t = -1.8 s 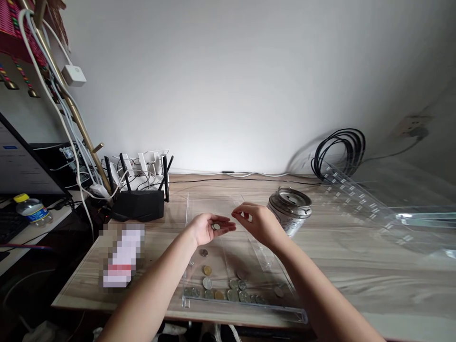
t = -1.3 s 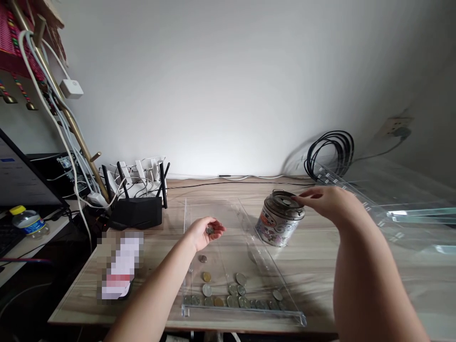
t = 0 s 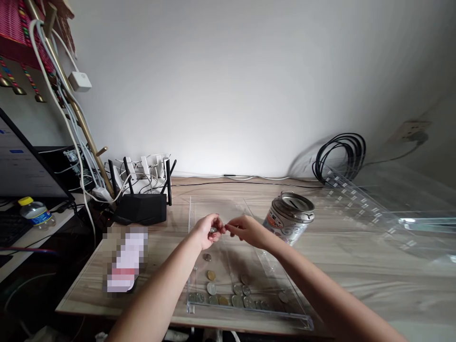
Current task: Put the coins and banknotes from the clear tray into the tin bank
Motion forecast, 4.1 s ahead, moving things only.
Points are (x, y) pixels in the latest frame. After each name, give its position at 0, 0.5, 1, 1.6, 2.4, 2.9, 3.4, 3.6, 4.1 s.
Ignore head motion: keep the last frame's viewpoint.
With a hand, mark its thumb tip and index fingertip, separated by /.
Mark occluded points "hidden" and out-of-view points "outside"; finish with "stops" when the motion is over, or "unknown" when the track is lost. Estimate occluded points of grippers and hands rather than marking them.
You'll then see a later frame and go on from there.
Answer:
handful of coins: (213, 231) (223, 231) (212, 227) (213, 224) (214, 225) (215, 223) hidden hidden hidden
left hand: (219, 216)/(219, 224) (228, 217)/(228, 228) (209, 211)/(219, 215) (201, 202)/(220, 206) (214, 215)/(222, 216) (205, 202)/(224, 211) (211, 208)/(219, 212) (211, 209)/(218, 213) (232, 228)/(236, 230)
right hand: (228, 225)/(233, 235) (229, 229)/(232, 235) (297, 200)/(301, 203) (219, 226)/(215, 223) (294, 200)/(299, 204) (218, 221)/(216, 224) (293, 202)/(295, 202) (281, 226)/(279, 226) (286, 297)/(280, 292)

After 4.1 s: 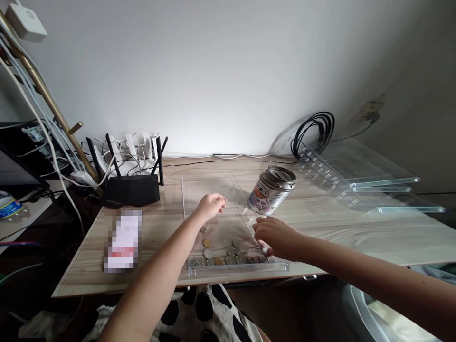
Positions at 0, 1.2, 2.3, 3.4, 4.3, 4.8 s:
handful of mixed coins: (264, 255) (261, 256) (212, 201) (217, 210) (218, 206) (214, 207)
left hand: (224, 202)/(228, 203) (225, 205)/(228, 205) (214, 196)/(218, 199) (226, 199)/(227, 208) (227, 197)/(227, 206) (219, 201)/(222, 198)
right hand: (270, 251)/(265, 249) (275, 254)/(264, 258) (230, 187)/(228, 189) (225, 201)/(222, 199) (225, 201)/(225, 204) (280, 173)/(283, 174)

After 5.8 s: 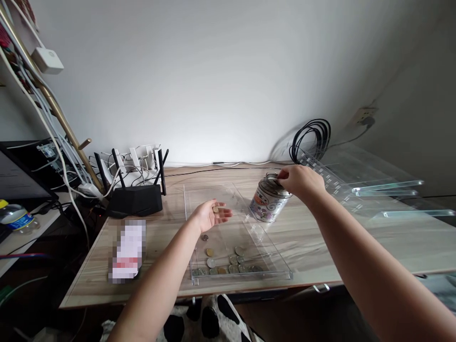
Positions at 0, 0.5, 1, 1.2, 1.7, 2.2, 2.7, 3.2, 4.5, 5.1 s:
handful of silver coins: (237, 262) (237, 262) (237, 262) (237, 262) (237, 262) (237, 263) (238, 263) (238, 262) (213, 210) (215, 213)
left hand: (216, 200)/(226, 205) (212, 192)/(226, 204) (218, 198)/(227, 204) (217, 201)/(223, 205) (221, 207)/(224, 210) (222, 208)/(225, 210) (222, 209)/(225, 210) (222, 210)/(224, 211) (215, 203)/(224, 205) (216, 208)/(223, 206)
right hand: (277, 180)/(277, 181) (222, 212)/(220, 213) (274, 179)/(284, 184) (254, 201)/(256, 203) (248, 260)/(241, 255) (251, 270)/(238, 265) (254, 269)/(241, 266) (258, 269)/(245, 274) (217, 202)/(220, 210) (274, 177)/(279, 179)

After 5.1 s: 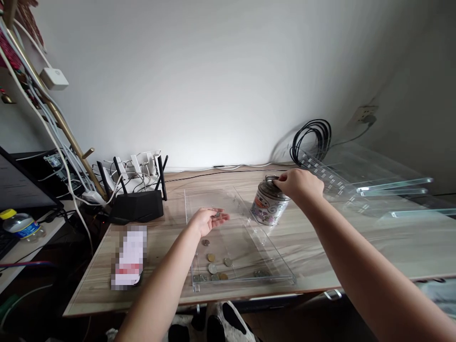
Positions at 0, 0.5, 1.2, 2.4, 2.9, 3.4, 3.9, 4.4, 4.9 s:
handful of silver coins: (216, 218) (218, 220) (213, 217) (268, 179) (275, 180) hidden hidden hidden hidden
left hand: (217, 213)/(223, 211) (222, 211)/(229, 214) (215, 208)/(221, 211) (217, 203)/(225, 208) (213, 205)/(219, 207) (216, 207)/(222, 209) (218, 208)/(223, 210) stops
right hand: (272, 181)/(278, 183) (228, 212)/(228, 214) (220, 219)/(218, 216) (267, 183)/(267, 182) (276, 183)/(275, 181) (271, 272)/(257, 266) (264, 274)/(259, 278) (266, 274)/(257, 279) (278, 271)/(266, 276)

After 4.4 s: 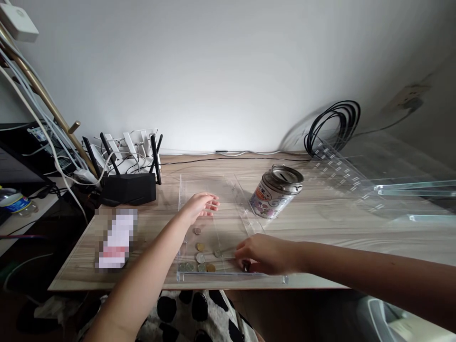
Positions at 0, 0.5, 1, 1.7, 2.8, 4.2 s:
small bunch of silver coins: (244, 264) (251, 263) (253, 260) (212, 209) (209, 204) hidden
left hand: (214, 197)/(218, 199) (215, 198)/(218, 199) (217, 198)/(221, 203) (214, 203)/(221, 205) (212, 196)/(221, 202) (193, 187)/(197, 185)
right hand: (255, 269)/(244, 273) (268, 267)/(254, 270) (261, 257)/(255, 263) (283, 174)/(292, 178) (281, 171)/(283, 172) (199, 234)/(197, 231)

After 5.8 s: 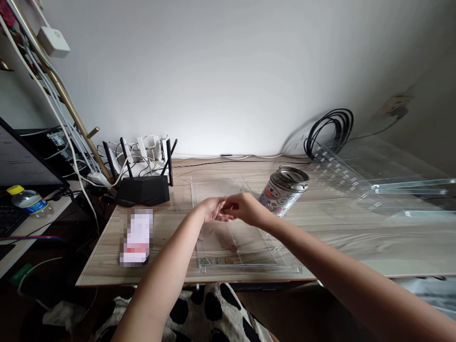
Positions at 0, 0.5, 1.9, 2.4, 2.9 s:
left hand: (228, 198)/(234, 204) (230, 198)/(236, 203) (217, 193)/(216, 192) (210, 188)/(210, 190) (212, 190)/(213, 190)
right hand: (225, 214)/(224, 216) (262, 181)/(260, 182) (235, 243)/(232, 239) (239, 263)/(227, 261) (225, 262)/(227, 263)

